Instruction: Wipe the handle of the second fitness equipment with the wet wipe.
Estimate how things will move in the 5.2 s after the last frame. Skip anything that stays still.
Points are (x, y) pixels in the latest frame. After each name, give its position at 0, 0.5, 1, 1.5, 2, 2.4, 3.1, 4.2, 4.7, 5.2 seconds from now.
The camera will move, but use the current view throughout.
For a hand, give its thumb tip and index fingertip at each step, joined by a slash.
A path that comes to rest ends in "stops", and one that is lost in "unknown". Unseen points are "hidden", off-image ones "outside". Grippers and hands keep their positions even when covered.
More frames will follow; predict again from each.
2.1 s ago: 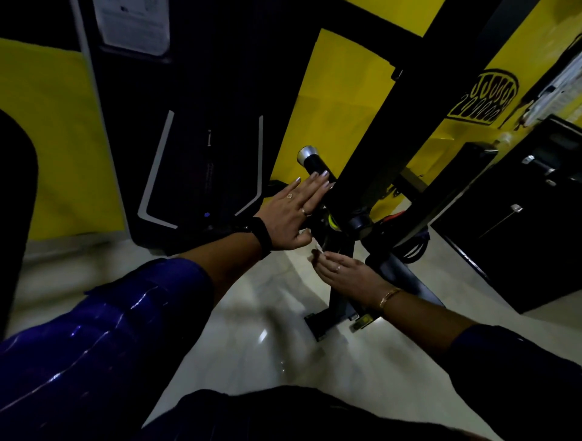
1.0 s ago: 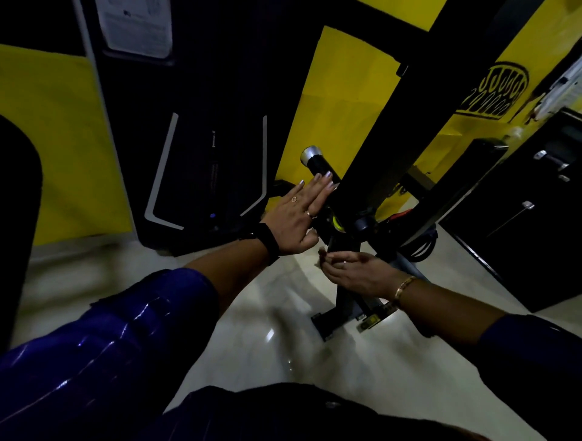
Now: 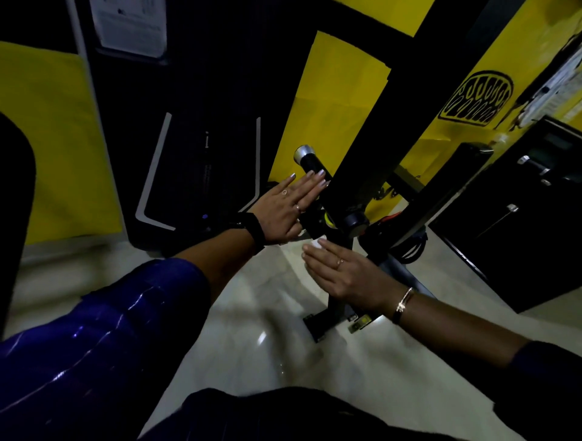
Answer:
white wet wipe: (318, 243) (319, 292) (407, 231) (345, 120) (314, 162) (320, 159) (312, 164) (302, 151) (352, 264) (322, 266)
left hand: (300, 219)/(323, 179) (303, 219)/(322, 179) (314, 212)/(321, 181) (314, 212)/(324, 178) (308, 214)/(322, 183) (309, 216)/(320, 182) (309, 219)/(322, 179) (307, 221)/(321, 183) (295, 197)/(317, 160) (297, 205)/(316, 161)
right hand: (316, 265)/(307, 258) (324, 290)/(310, 293) (411, 229)/(396, 223) (350, 132)/(329, 113) (327, 153)/(299, 162) (324, 156)/(299, 159) (309, 162)/(293, 148) (307, 144)/(288, 131) (355, 261)/(344, 257) (331, 261)/(318, 255)

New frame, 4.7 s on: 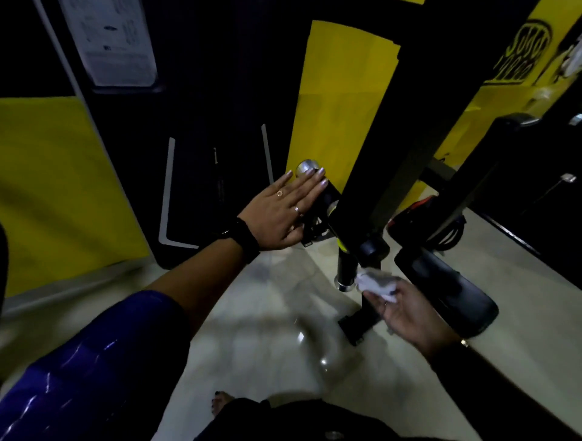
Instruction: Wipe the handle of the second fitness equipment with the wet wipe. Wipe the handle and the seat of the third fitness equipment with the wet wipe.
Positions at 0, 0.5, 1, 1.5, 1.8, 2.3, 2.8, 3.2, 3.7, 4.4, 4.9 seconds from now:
white wet wipe: (377, 285) (345, 287) (335, 311) (308, 300) (299, 310) (321, 383) outside outside outside hidden hidden
left hand: (302, 220)/(321, 176) (306, 227)/(321, 176) (297, 238)/(291, 195) (293, 282)/(311, 298) (277, 318)/(293, 304) (309, 366)/(316, 363) outside/(317, 416) outside/(328, 434) outside unknown
right hand: (381, 280)/(367, 277) (354, 280)/(339, 275) (338, 309)/(329, 303) (314, 306)/(315, 291) (299, 324)/(317, 288) (338, 380)/(339, 379) (360, 427)/(360, 414) outside outside unknown

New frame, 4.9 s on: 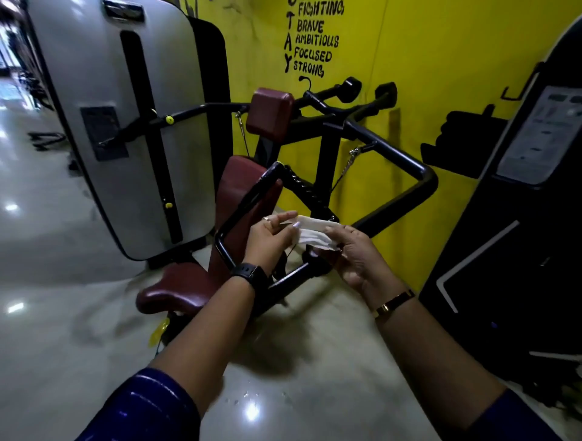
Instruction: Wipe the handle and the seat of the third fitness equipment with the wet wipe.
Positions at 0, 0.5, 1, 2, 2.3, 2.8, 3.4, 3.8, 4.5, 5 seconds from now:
white wet wipe: (316, 233) (268, 190) (239, 192) (255, 180) (240, 193) (253, 182) (248, 184) (251, 182) (268, 166) (254, 180)
left hand: (297, 225)/(297, 215) (251, 216)/(222, 187) (250, 230)/(222, 195) (260, 236)/(229, 198) stops
right hand: (323, 229)/(321, 226) (269, 189)/(273, 186) (257, 212)/(239, 198) (269, 196)/(254, 186) (253, 221)/(243, 200) (259, 194)/(253, 185) (254, 205)/(248, 187) (254, 204)/(249, 184) (268, 178)/(266, 171) (257, 196)/(250, 178)

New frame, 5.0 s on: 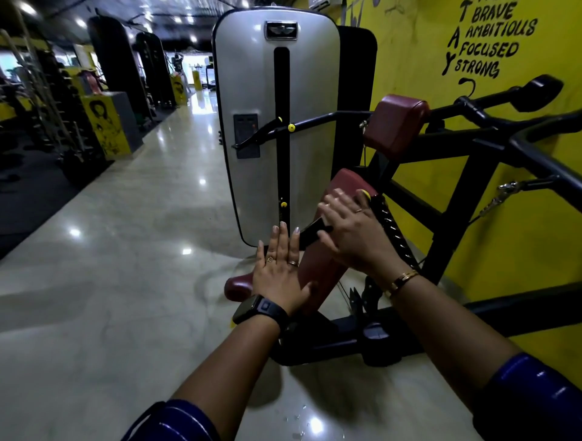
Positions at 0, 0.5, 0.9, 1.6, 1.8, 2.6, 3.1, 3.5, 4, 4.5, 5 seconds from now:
white wet wipe: (323, 210) (301, 224) (302, 225) (304, 225) (304, 226) hidden hidden (311, 218) (315, 216) (320, 213) (327, 214)
left hand: (315, 277)/(291, 226) (312, 274)/(288, 226) (313, 274)/(287, 225) (320, 266)/(288, 223) (318, 265)/(287, 224) (320, 266)/(288, 225) (318, 267)/(286, 225) (319, 266)/(286, 225) (317, 265)/(286, 225) (318, 264)/(286, 225) (322, 265)/(287, 223)
right hand: (321, 231)/(323, 206) (313, 242)/(306, 227) (310, 245)/(304, 231) (329, 219)/(332, 206) (316, 236)/(311, 223) (322, 230)/(316, 217) (317, 235)/(308, 217) (317, 248)/(310, 223) (318, 247)/(313, 221) (326, 244)/(317, 217) (327, 255)/(323, 224)

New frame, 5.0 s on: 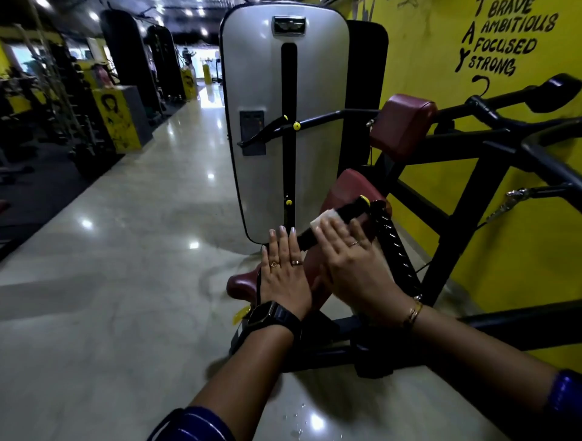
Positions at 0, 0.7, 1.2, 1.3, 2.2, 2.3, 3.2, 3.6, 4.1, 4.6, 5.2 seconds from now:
white wet wipe: (325, 219) (304, 226) (312, 228) (309, 222) (310, 227) (313, 225) (341, 209) (345, 200) (353, 193) (356, 196) (336, 208)
left hand: (320, 270)/(284, 227) (312, 265)/(289, 228) (317, 271)/(283, 229) (317, 270)/(282, 228) (316, 265)/(284, 224) (316, 265)/(287, 226) (310, 274)/(290, 228) (317, 276)/(299, 225) (318, 275)/(303, 225) (318, 276)/(303, 224) (307, 269)/(281, 227)
right hand: (324, 261)/(321, 229) (314, 263)/(307, 233) (317, 262)/(315, 239) (322, 252)/(314, 226) (322, 264)/(316, 238) (323, 251)/(317, 229) (340, 221)/(338, 189) (356, 207)/(347, 189) (370, 200)/(351, 186) (366, 209)/(355, 192) (345, 226)/(332, 195)

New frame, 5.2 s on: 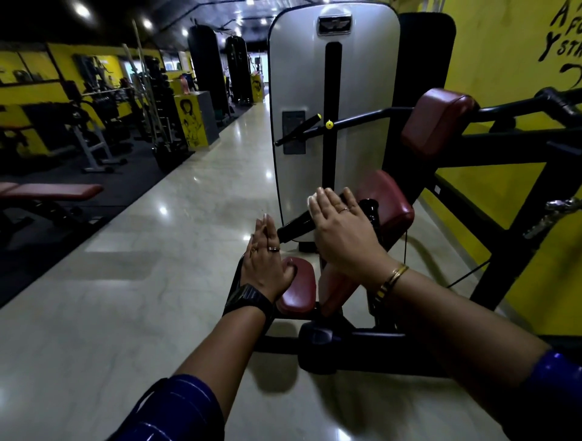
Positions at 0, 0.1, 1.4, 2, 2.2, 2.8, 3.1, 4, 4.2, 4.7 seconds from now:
white wet wipe: (311, 201) (310, 205) (301, 250) (323, 223) (339, 193) (297, 210) (295, 212) (290, 215) (289, 216) hidden
right hand: (316, 220)/(311, 188) (307, 220)/(301, 190) (307, 247)/(298, 246) (320, 206)/(313, 206) (341, 187)/(332, 187) (294, 241)/(282, 213) (325, 224)/(327, 197) (316, 219)/(325, 209) (272, 245)/(279, 212) (278, 238)/(279, 206)

